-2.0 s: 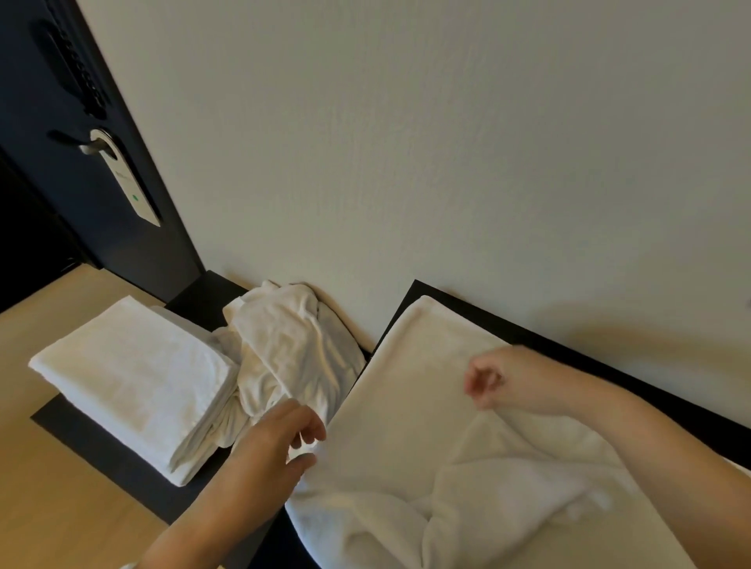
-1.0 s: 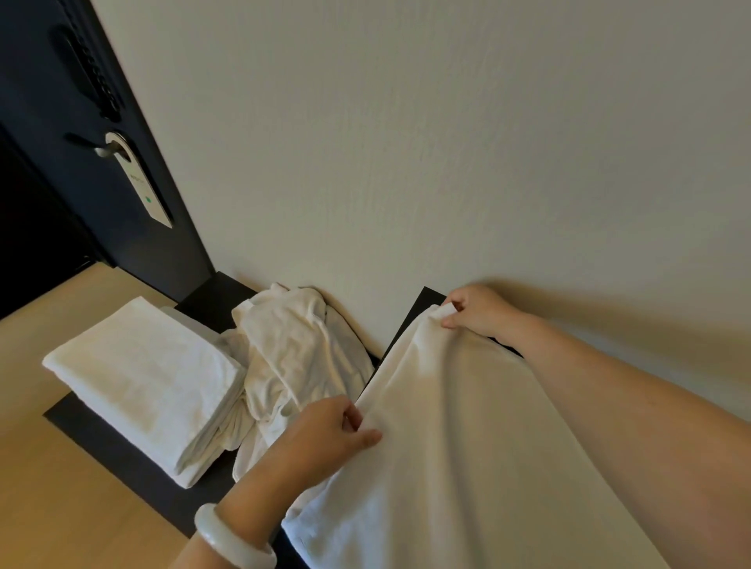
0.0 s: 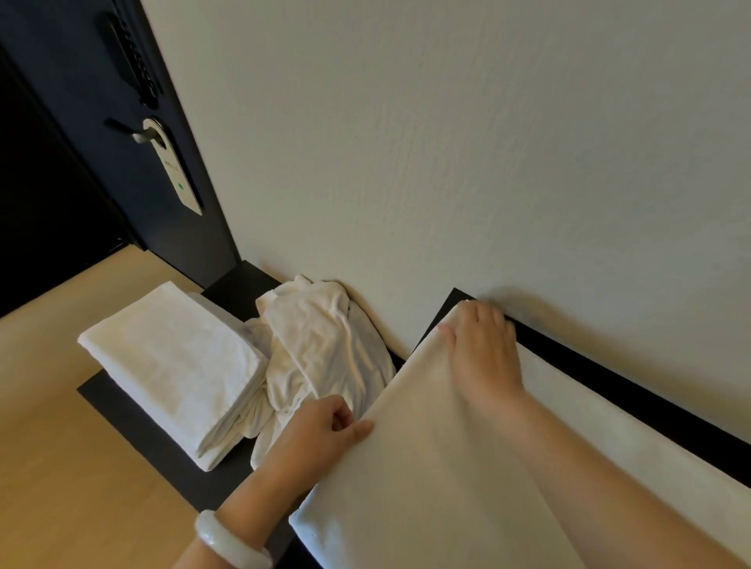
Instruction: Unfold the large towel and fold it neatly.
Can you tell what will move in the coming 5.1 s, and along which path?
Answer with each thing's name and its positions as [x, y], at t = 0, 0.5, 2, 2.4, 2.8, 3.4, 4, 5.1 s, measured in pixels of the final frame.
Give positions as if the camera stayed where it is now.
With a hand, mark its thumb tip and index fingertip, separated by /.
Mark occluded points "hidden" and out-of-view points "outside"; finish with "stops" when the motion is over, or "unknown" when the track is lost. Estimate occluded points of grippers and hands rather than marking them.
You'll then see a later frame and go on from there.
large white towel: [481, 469] [485, 507] outside outside outside outside outside outside
left hand: [371, 420]/[351, 432] [312, 478]/[302, 493] [559, 503]/[569, 446] [596, 520]/[597, 450] outside/[675, 504] [666, 568]/[673, 502] outside outside
right hand: [444, 324]/[460, 314] [427, 361]/[444, 327] [567, 553]/[580, 491] outside/[719, 568] outside outside outside outside

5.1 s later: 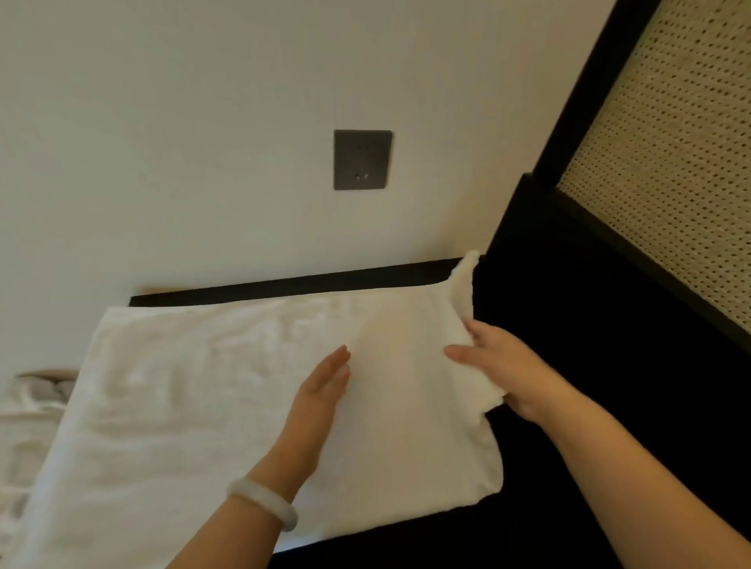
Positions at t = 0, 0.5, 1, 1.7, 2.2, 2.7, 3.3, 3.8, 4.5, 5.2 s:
large white towel: [270, 417] [252, 427] [237, 432] [297, 414] [327, 403] [330, 374] [329, 366] [325, 369] [331, 377] [331, 397]
left hand: [349, 366]/[349, 347] [319, 408]/[310, 415] [297, 418]/[287, 418] [325, 398]/[305, 359] [347, 349]/[327, 338] [358, 282]/[342, 277] [357, 289]/[330, 273] [348, 298]/[347, 296] [349, 297]/[344, 286] [375, 344]/[345, 352]
right hand: [437, 350]/[435, 321] [301, 343]/[319, 332] [275, 322]/[282, 298] [360, 338]/[361, 306] [385, 326]/[386, 298] [387, 272]/[382, 254] [406, 265]/[421, 280] [410, 260]/[422, 262] [418, 292]/[433, 267] [384, 376]/[382, 339]

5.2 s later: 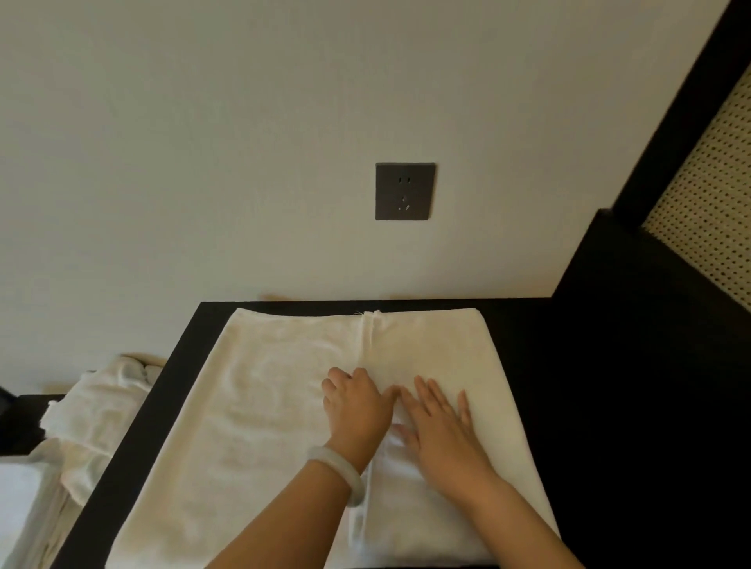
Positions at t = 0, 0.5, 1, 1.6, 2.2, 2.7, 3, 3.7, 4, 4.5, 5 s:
large white towel: [340, 428] [339, 435] [332, 433] [337, 436] [337, 440] [347, 439] [362, 432] [375, 444] [428, 429] [422, 437] [332, 467]
left hand: [396, 380]/[366, 384] [382, 401]/[357, 414] [392, 473]/[350, 464] [376, 501]/[354, 490] [377, 503]/[358, 490] [340, 494]/[342, 455] [230, 437]/[208, 402] [271, 384]/[282, 379] [480, 407]/[468, 360] [410, 438]/[411, 386] [376, 478]/[358, 415]
right hand: [397, 418]/[404, 376] [447, 431]/[466, 388] [478, 510]/[483, 446] outside/[532, 513] [477, 471]/[493, 418] [358, 421]/[370, 377] [343, 419]/[362, 373] [403, 376]/[399, 360] [498, 371]/[486, 372] [462, 394]/[479, 368] [314, 380]/[302, 355]

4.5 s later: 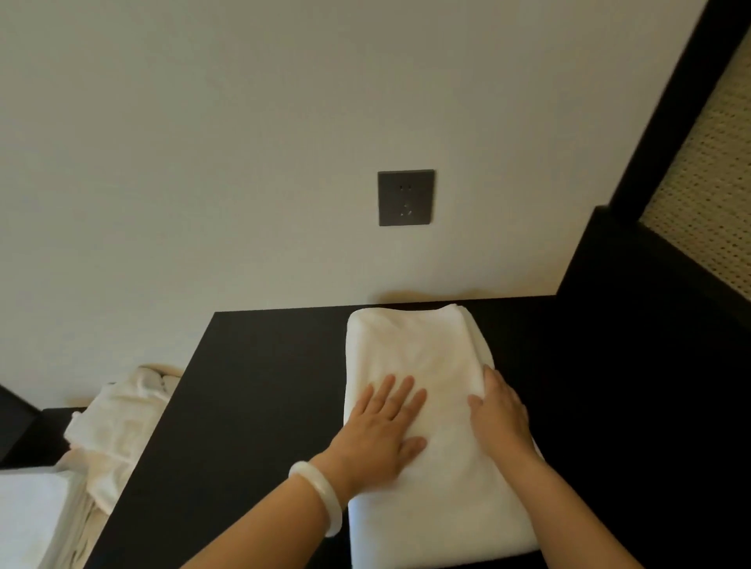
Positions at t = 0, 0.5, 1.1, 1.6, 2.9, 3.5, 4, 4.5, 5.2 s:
large white towel: [434, 434] [348, 464] [360, 451] [355, 467] [349, 453] [338, 456] [332, 460] [338, 460] [347, 465]
left hand: [422, 435]/[422, 385] [391, 473]/[371, 414] [276, 397]/[274, 379] [264, 391]/[239, 405] [347, 405]/[341, 368] [438, 443]/[442, 398] [437, 441]/[440, 398] [437, 443]/[440, 400] [475, 481]/[465, 424]
right hand: [472, 391]/[487, 366] [327, 382]/[315, 359] [460, 370]/[467, 358] [452, 381]/[455, 386] [423, 360]/[431, 331] [521, 522]/[492, 502] [472, 506]/[476, 494] [482, 478]/[486, 494] [500, 507]/[501, 504]

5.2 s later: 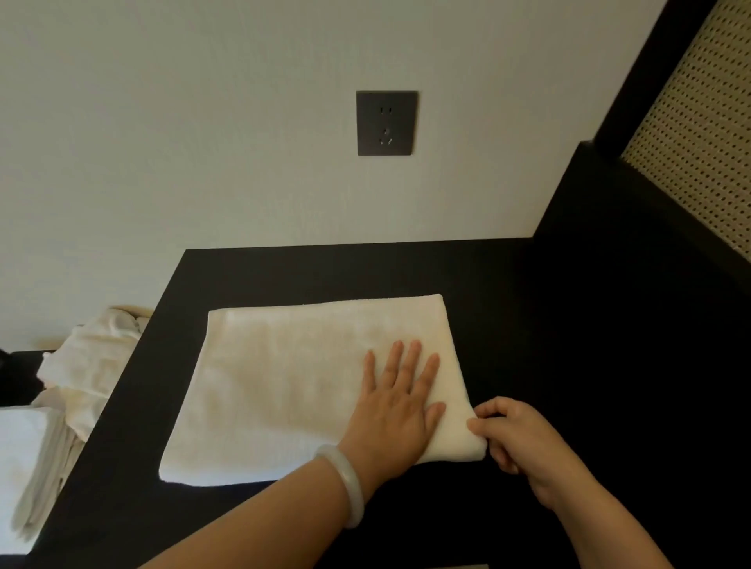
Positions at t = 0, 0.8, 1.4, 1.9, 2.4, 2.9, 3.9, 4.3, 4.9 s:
left hand: [442, 399]/[436, 351] [368, 379]/[362, 338] [323, 395]/[326, 354] [257, 382]/[240, 340] [188, 423]/[195, 416] [192, 436]/[194, 447] [251, 400]/[244, 353] [317, 346]/[319, 311] [210, 367]/[189, 349]
right hand: [465, 421]/[466, 420] [390, 382]/[393, 340] [358, 369]/[367, 326] [415, 313]/[431, 288] [200, 357]/[200, 324] [205, 355]/[223, 307] [388, 380]/[410, 338] [333, 337]/[336, 301] [450, 346]/[462, 335]

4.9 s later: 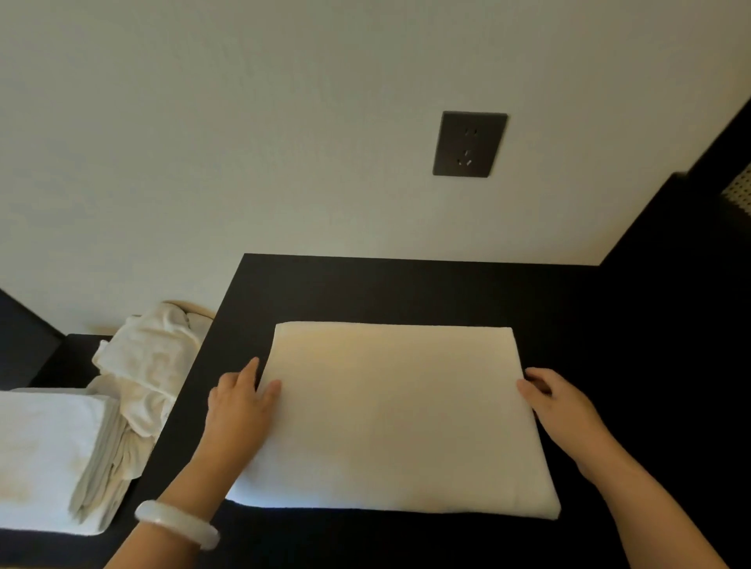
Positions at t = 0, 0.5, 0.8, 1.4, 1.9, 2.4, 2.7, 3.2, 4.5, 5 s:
large white towel: [395, 413] [400, 418] [382, 428] [64, 528] outside outside outside [8, 445] [17, 437] [17, 437]
left hand: [273, 380]/[250, 358] [266, 385]/[263, 404] [250, 412]/[258, 416] outside outside outside outside outside [88, 371]/[99, 341] [108, 344]/[114, 345]
right hand: [518, 381]/[528, 368] [498, 380]/[499, 389] [471, 366]/[478, 360] [187, 407]/[194, 404] [28, 482]/[41, 466] [26, 439]/[39, 429] [73, 436]/[90, 435] [89, 435]/[112, 430] [156, 398]/[195, 369] [187, 374]/[179, 386]

